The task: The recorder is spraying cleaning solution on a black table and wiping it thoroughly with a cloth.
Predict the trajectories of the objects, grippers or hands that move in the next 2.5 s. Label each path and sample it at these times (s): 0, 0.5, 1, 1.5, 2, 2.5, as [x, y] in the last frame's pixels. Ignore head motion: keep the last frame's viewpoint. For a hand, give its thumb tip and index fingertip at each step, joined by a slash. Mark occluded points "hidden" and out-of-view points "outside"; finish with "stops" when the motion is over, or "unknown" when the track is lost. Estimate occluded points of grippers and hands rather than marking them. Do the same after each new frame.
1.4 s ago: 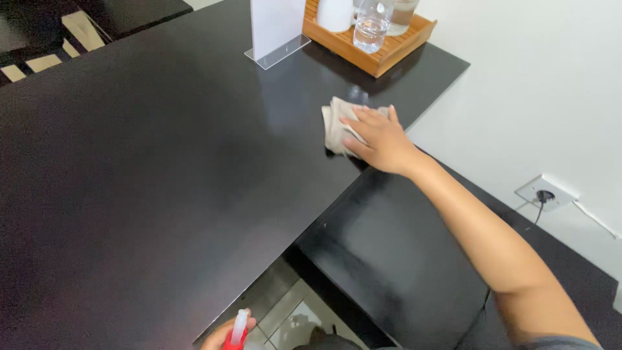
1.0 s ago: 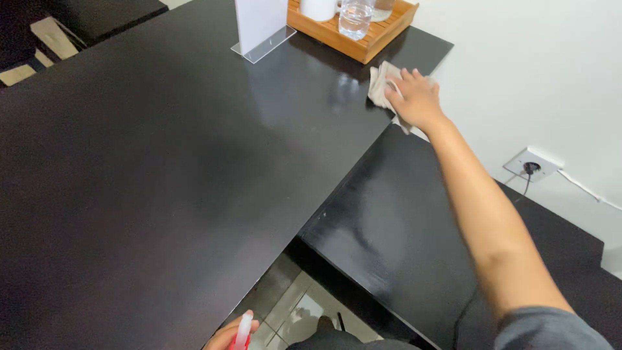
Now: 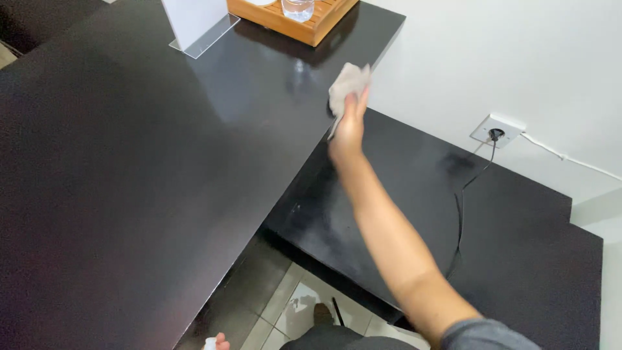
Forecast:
beige cleaning cloth: [347, 89] [329, 116] [283, 156] [313, 88] [186, 213] [232, 68]
spray bottle with red and white nozzle: hidden hidden [224, 340] outside outside outside
right hand: [344, 98]/[360, 79] [325, 124]/[356, 105] [289, 172]/[280, 149] [303, 94]/[309, 73] [196, 227]/[172, 201] [207, 76]/[212, 51]

